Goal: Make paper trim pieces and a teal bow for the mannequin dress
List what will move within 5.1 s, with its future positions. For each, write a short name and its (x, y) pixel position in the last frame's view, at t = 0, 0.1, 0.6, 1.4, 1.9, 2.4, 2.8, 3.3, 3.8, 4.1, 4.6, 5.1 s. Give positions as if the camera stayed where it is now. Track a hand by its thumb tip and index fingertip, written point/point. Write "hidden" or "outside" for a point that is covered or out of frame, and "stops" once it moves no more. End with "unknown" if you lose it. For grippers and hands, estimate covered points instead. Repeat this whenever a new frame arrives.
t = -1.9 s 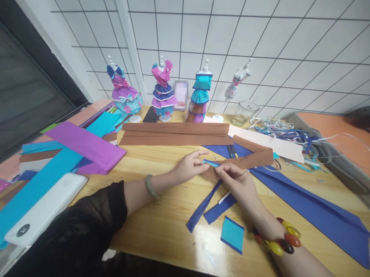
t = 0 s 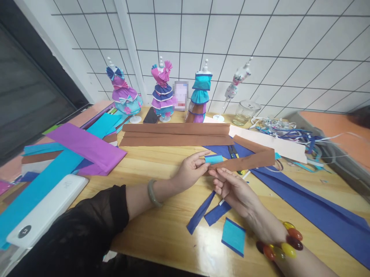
right hand: (218, 170)/(217, 171) (218, 170)/(217, 171) (216, 171)/(216, 171) (220, 168)/(218, 174) (217, 169)/(220, 171) (217, 170)/(220, 172) (217, 171)/(219, 173) (218, 170)/(221, 172) (217, 172)/(225, 170) (217, 172)/(224, 173) (219, 173)/(219, 168) (219, 173)/(220, 168)

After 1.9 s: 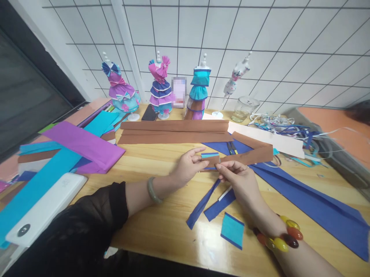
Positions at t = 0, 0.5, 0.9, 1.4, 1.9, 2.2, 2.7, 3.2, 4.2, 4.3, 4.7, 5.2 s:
left hand: (211, 163)/(207, 148) (210, 160)/(207, 150) (208, 160)/(206, 149) (213, 164)/(209, 150) (212, 165)/(210, 150) (212, 165)/(208, 149) (211, 161)/(207, 148) (213, 166)/(211, 151) (213, 169)/(212, 152) (213, 169)/(212, 152) (214, 171)/(216, 154) (212, 172)/(215, 161)

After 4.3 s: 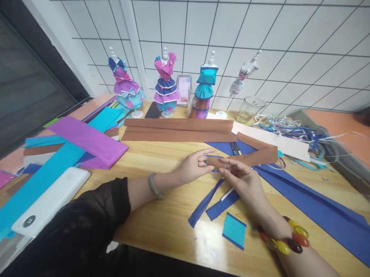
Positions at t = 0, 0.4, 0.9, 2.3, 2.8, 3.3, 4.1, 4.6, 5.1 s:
teal paper piece with navy edges: (214, 158) (213, 160) (214, 162) (215, 157) (217, 157) (215, 158) (212, 152) (210, 151) (214, 159)
left hand: (217, 169)/(216, 152) (218, 171)/(220, 154) (215, 171)/(219, 161) (214, 165)/(215, 153) (215, 164)/(214, 150) (216, 168)/(215, 152) (211, 157)/(211, 147) (209, 159)/(206, 145) (214, 166)/(215, 152)

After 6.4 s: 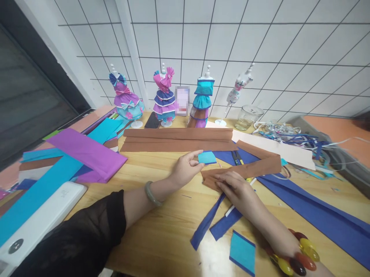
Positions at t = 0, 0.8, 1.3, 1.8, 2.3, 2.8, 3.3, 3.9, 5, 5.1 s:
teal paper piece with navy edges: (207, 158) (216, 172) (209, 176) (218, 172) stops
left hand: (206, 164)/(203, 151) (213, 169)/(217, 169) (218, 184)/(217, 183) (216, 174)/(219, 173) (217, 177)/(217, 175) (218, 178)/(218, 175) (218, 178)/(217, 169) (218, 179)/(218, 170) (217, 177)/(216, 173) (218, 177)/(216, 174)
right hand: (220, 183)/(213, 180) (225, 181)/(222, 178) (229, 177)/(226, 176) (224, 180)/(222, 179) (223, 180)/(225, 174) (224, 181)/(225, 178) (224, 179)/(227, 174) (225, 178)/(223, 168) (222, 180)/(221, 176) (222, 180)/(220, 176)

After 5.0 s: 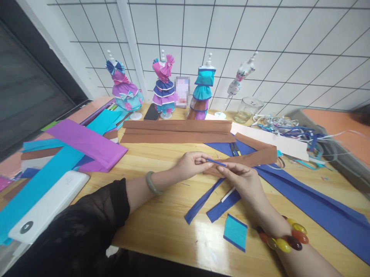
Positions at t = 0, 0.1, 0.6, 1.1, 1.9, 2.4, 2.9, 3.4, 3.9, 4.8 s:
teal paper piece with navy edges: (216, 162) (216, 162) (215, 163) (210, 163) (208, 163) (210, 161) (210, 161) (210, 161) (210, 163) (212, 164)
right hand: (219, 168)/(218, 166) (219, 169)/(217, 166) (218, 168)/(217, 168) (215, 169)/(217, 158) (215, 171)/(211, 170) (214, 173)/(214, 164) (215, 175)/(211, 172) (213, 176)/(209, 173) (214, 173)/(213, 172) (215, 170)/(214, 169)

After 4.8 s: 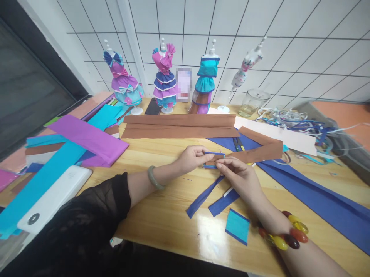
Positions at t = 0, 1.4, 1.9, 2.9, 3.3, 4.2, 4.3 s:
left hand: (215, 157)/(213, 159) (216, 158)/(215, 159) (219, 165)/(217, 159) (218, 160)/(213, 150) (214, 158)/(211, 143) stops
right hand: (218, 165)/(216, 164) (216, 166)/(226, 161) (220, 163)/(224, 150) (222, 161)/(224, 154) (224, 160)/(234, 160) (219, 164)/(219, 157) (220, 164)/(220, 160)

